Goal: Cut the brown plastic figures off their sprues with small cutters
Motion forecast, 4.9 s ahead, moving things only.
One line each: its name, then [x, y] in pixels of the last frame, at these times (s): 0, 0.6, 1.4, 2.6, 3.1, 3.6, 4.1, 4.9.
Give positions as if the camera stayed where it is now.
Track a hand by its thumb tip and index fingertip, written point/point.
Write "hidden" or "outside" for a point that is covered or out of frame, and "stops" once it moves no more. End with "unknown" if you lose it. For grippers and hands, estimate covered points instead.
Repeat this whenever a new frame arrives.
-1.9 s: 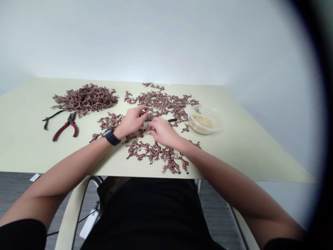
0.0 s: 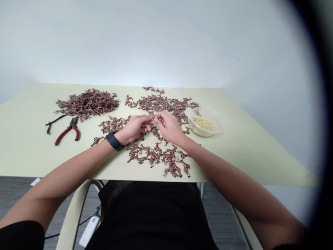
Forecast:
left hand: [154, 118]/[155, 120] [152, 116]/[155, 118] [156, 120]/[154, 120] [157, 121]/[154, 126] [158, 120]/[159, 128] [160, 123]/[160, 132] [160, 123]/[159, 133] [160, 125]/[158, 134]

